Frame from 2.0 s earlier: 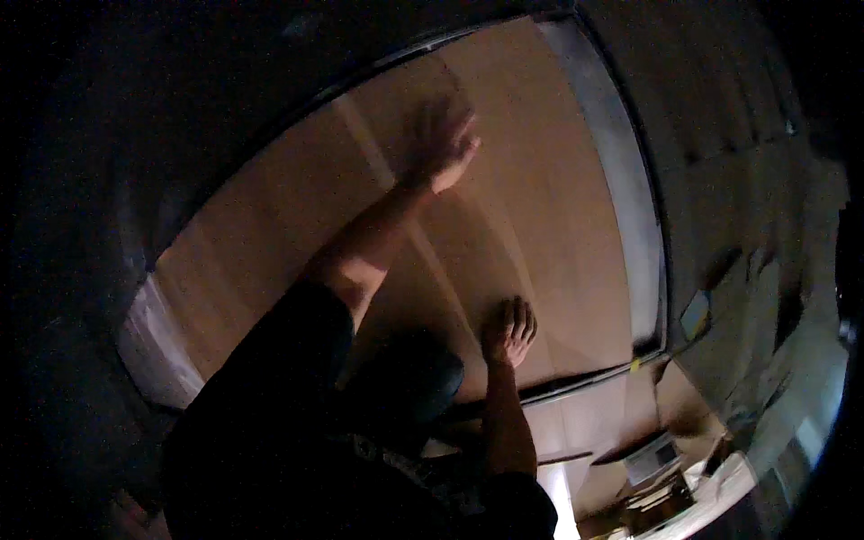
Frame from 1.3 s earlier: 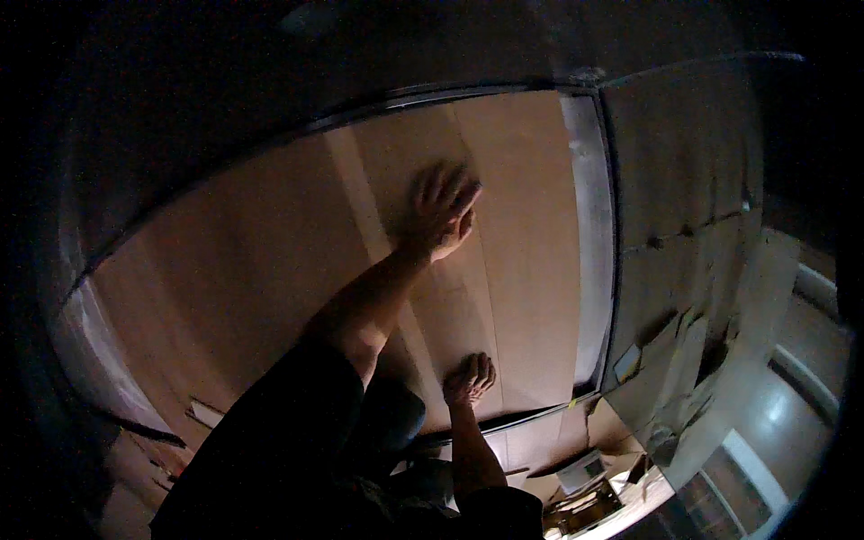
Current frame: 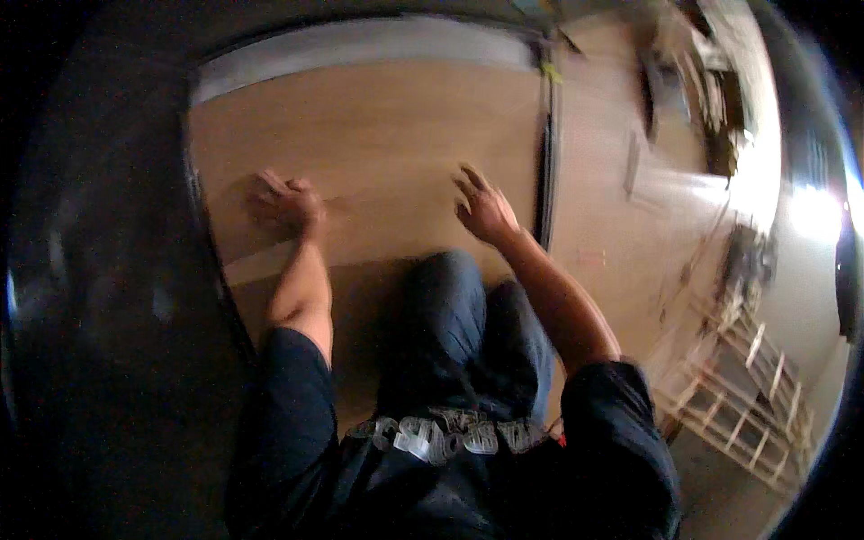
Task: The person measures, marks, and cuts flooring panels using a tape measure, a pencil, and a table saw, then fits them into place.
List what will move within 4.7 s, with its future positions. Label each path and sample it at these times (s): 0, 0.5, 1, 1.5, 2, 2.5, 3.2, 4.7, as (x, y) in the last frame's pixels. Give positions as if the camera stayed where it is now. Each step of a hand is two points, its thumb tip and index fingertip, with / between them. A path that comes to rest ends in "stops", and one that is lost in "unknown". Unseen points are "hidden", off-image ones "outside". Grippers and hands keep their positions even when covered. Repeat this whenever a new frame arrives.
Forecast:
left hand: (296, 180)/(272, 169) (278, 192)/(253, 185) (301, 214)/(284, 193) (311, 222)/(301, 201) (323, 222)/(316, 210) (307, 229)/(302, 221) unknown
right hand: (473, 208)/(467, 185) (577, 273)/(589, 261) (626, 237)/(634, 225) (234, 185)/(237, 184) (225, 202)/(228, 192) (228, 200)/(230, 192) (231, 198)/(229, 190) (236, 188)/(233, 181)

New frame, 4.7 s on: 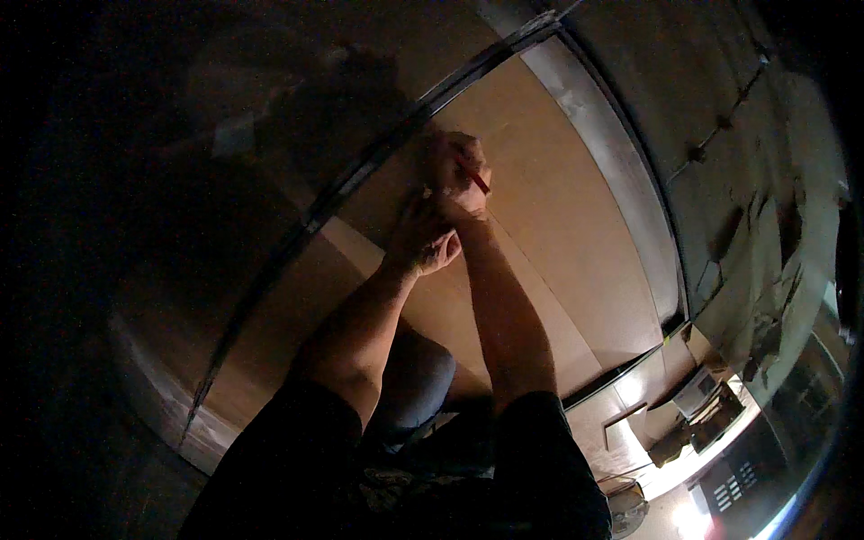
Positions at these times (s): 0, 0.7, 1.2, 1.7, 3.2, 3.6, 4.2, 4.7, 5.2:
brown wood flooring panel: (567, 209) (560, 218) (630, 347) (673, 518) (573, 459) (572, 439) (572, 444) (582, 454) (593, 461)
red pencil: (470, 170) (599, 338) (662, 457) outside hidden (488, 512) (543, 490) (544, 490) (536, 488)
left hand: (455, 239)/(461, 211) (453, 230)/(467, 203) (457, 204)/(477, 181) (652, 444)/(698, 391) (604, 449)/(605, 444) (602, 430)/(608, 421) (632, 421)/(643, 422) (553, 484)/(562, 486) (545, 481)/(557, 480)
right hand: (452, 150)/(454, 140) (623, 230)/(627, 237) (665, 432)/(678, 437) outside (397, 468)/(398, 463) (487, 509)/(495, 510) (545, 485)/(550, 487) (548, 486)/(551, 486) (544, 483)/(542, 481)

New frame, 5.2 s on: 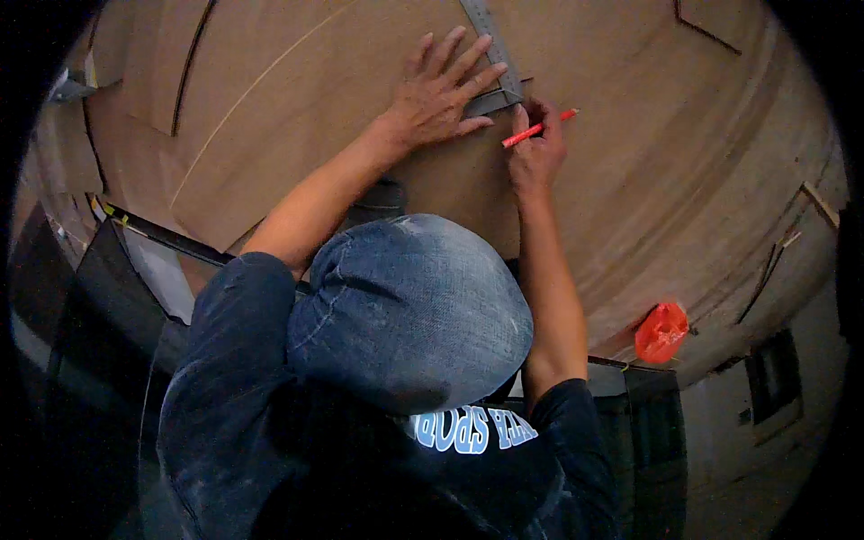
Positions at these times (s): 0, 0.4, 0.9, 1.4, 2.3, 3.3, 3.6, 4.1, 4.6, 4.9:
red pencil: (539, 128) (539, 120) (541, 109) (541, 112) (541, 114) (542, 117) (542, 114) (540, 113) (544, 115) (580, 47)
metal try square: (491, 40) (484, 25) (478, 8) (479, 8) (477, 1) (479, 2) (480, 3) (482, 5) (481, 2) outside
left hand: (490, 122)/(503, 68) (482, 100)/(494, 42) (489, 106)/(494, 34) stops
right hand: (517, 109)/(530, 99) (515, 99)/(535, 86) (516, 86)/(529, 76) (518, 87)/(531, 76) (521, 89)/(532, 77) (519, 93)/(529, 82) (521, 90)/(531, 77) (521, 87)/(531, 77) (522, 90)/(534, 78) (570, 25)/(561, 7)

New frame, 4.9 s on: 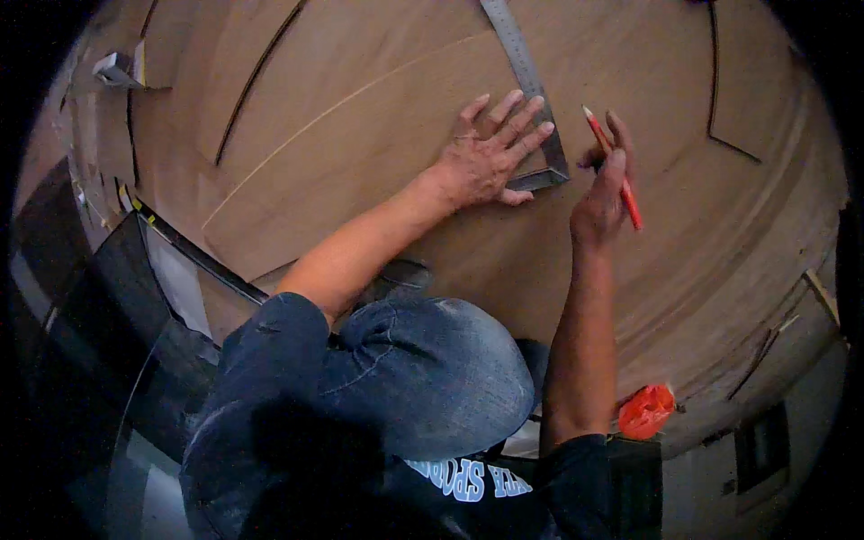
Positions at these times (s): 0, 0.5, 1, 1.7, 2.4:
red pencil: (613, 166) (565, 52) (597, 150) (628, 238) (649, 222)
metal try square: (532, 89) (528, 82) (535, 95) (541, 101) (622, 154)
left hand: (527, 199)/(545, 131) (528, 197)/(542, 132) (526, 198)/(544, 129) (525, 189)/(545, 125) (424, 134)/(414, 81)
right hand: (609, 147)/(603, 123) (546, 39)/(545, 39) (579, 129)/(581, 131) (619, 228)/(619, 217) (611, 209)/(631, 204)

